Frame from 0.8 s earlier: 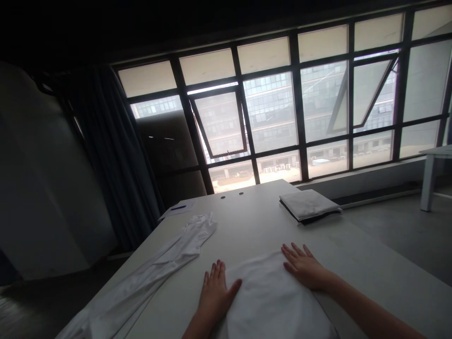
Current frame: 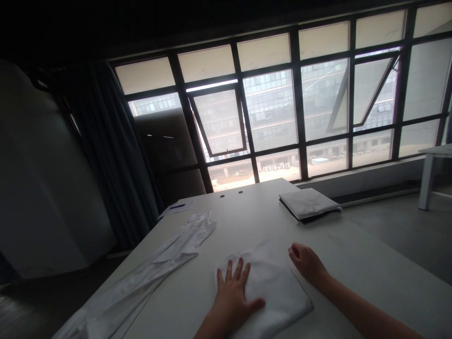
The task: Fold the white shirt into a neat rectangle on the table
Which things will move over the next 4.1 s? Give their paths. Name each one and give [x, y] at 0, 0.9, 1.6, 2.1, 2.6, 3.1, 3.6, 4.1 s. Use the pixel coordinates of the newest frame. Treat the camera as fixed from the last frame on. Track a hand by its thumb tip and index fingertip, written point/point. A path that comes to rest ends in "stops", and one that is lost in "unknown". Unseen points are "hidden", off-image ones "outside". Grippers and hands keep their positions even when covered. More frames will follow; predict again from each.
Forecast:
folded white shirt: [263, 290] [239, 277] [242, 277] [254, 281] [266, 269] [273, 255] [274, 256] [271, 258]
left hand: [263, 301]/[249, 263] [246, 276]/[230, 258] [246, 279]/[231, 260] [279, 331]/[269, 278] [243, 280]/[243, 287] [245, 279]/[245, 286] stops
right hand: [290, 248]/[294, 257] [276, 258]/[279, 263] [283, 259]/[287, 260] [270, 278]/[261, 266] [278, 262]/[282, 245] [287, 253]/[293, 240] [287, 253]/[293, 240] [287, 255]/[283, 241]

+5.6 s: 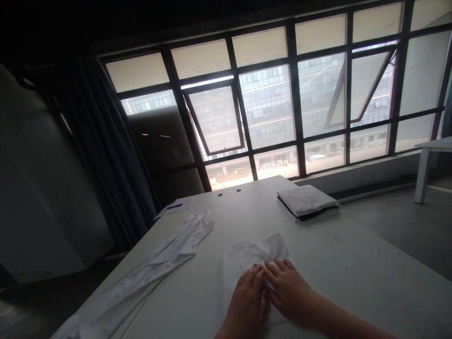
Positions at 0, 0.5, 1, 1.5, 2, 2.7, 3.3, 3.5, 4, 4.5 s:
folded white shirt: [258, 275] [262, 282] [264, 295] [265, 300] [261, 292] [254, 261] [252, 287] [255, 289] [253, 286] [254, 285]
left hand: [264, 292]/[266, 272] [248, 284]/[237, 262] [269, 302]/[260, 267] [234, 273]/[221, 252] [283, 321]/[279, 319] [227, 270]/[231, 268] [219, 253]/[212, 245] [246, 294]/[245, 274] [283, 334]/[288, 318] outside/[277, 337]
right hand: [267, 292]/[259, 267] [274, 272]/[275, 251] [263, 291]/[258, 264] [290, 250]/[284, 240] [276, 271]/[268, 261] [277, 260]/[273, 255] [278, 238]/[281, 237] [283, 248]/[283, 247] [278, 254]/[282, 252] [279, 248]/[280, 242]

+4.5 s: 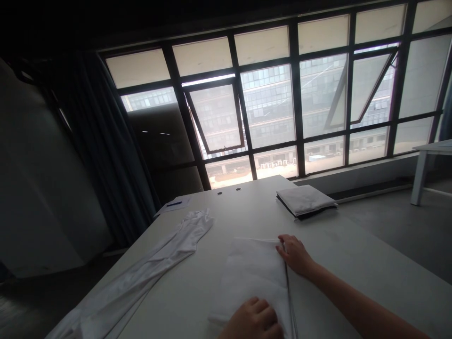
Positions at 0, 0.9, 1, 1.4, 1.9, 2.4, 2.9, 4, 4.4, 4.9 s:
folded white shirt: [253, 282] [252, 281] [254, 279] [255, 278] [256, 277] [257, 270] [253, 258] [251, 256] [252, 259] [251, 264]
left hand: [285, 338]/[275, 331] [293, 332]/[298, 320] [295, 332]/[302, 324] [284, 321]/[277, 320] [283, 321]/[280, 321] [261, 306]/[258, 302] [218, 275]/[220, 272] [213, 276]/[224, 267] [220, 283]/[237, 261] [236, 273]/[229, 259]
right hand: [278, 246]/[278, 241] [275, 243]/[276, 246] [276, 241]/[277, 245] [276, 243]/[278, 244] [277, 242]/[277, 244] [268, 302]/[272, 295] [265, 294]/[265, 289] [274, 306]/[269, 302] [272, 267]/[266, 251] [272, 257]/[277, 256]

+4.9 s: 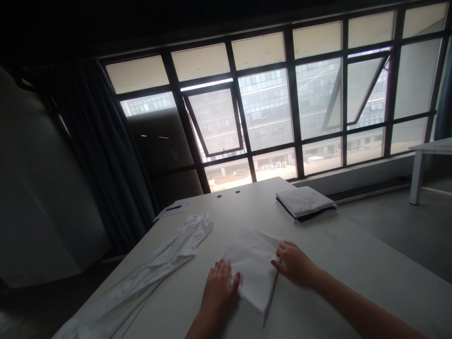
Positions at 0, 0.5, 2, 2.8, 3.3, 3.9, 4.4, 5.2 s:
folded white shirt: [252, 267] [253, 279] [260, 266] [260, 255] [269, 254] [299, 192] [302, 195] [306, 197]
left hand: [237, 277]/[229, 263] [240, 280]/[223, 263] [257, 324]/[260, 290] [243, 287]/[253, 274] [244, 288]/[249, 273] [246, 292]/[253, 278] [246, 296]/[253, 278] [249, 294]/[255, 281]
right hand: [272, 260]/[278, 258] [265, 283]/[265, 256] [278, 314]/[268, 300] [273, 301]/[255, 270] [282, 247]/[274, 248] [298, 173]/[297, 172] unknown

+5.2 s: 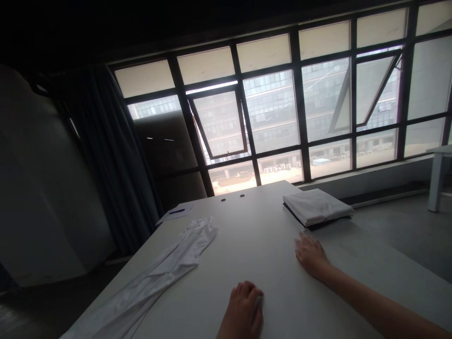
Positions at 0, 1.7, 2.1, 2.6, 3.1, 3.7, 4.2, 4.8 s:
loose white long-sleeved shirt: [153, 280] [229, 298] [240, 299] [250, 295] [259, 298] [279, 280] [287, 279] [274, 285]
left hand: [257, 312]/[263, 297] outside [219, 278]/[222, 271] [231, 308]/[223, 279] [236, 320]/[235, 294] [215, 301]/[218, 292] [253, 326]/[256, 288] [254, 332]/[246, 323]
right hand: [299, 252]/[296, 241] [280, 334]/[270, 309] [273, 298]/[277, 305] [304, 234]/[304, 228] unknown

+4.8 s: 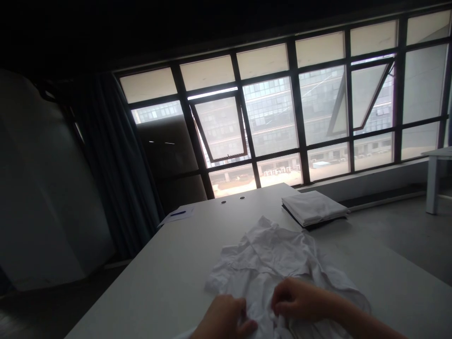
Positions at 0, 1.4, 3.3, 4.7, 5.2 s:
loose white long-sleeved shirt: [272, 281] [264, 301] [259, 313] [257, 303] [263, 303]
left hand: [253, 326]/[245, 319] [240, 333]/[240, 293] [223, 274]/[224, 275] [220, 283]/[219, 270] [234, 329]/[236, 285]
right hand: [283, 310]/[274, 313] [298, 320]/[279, 306] unknown

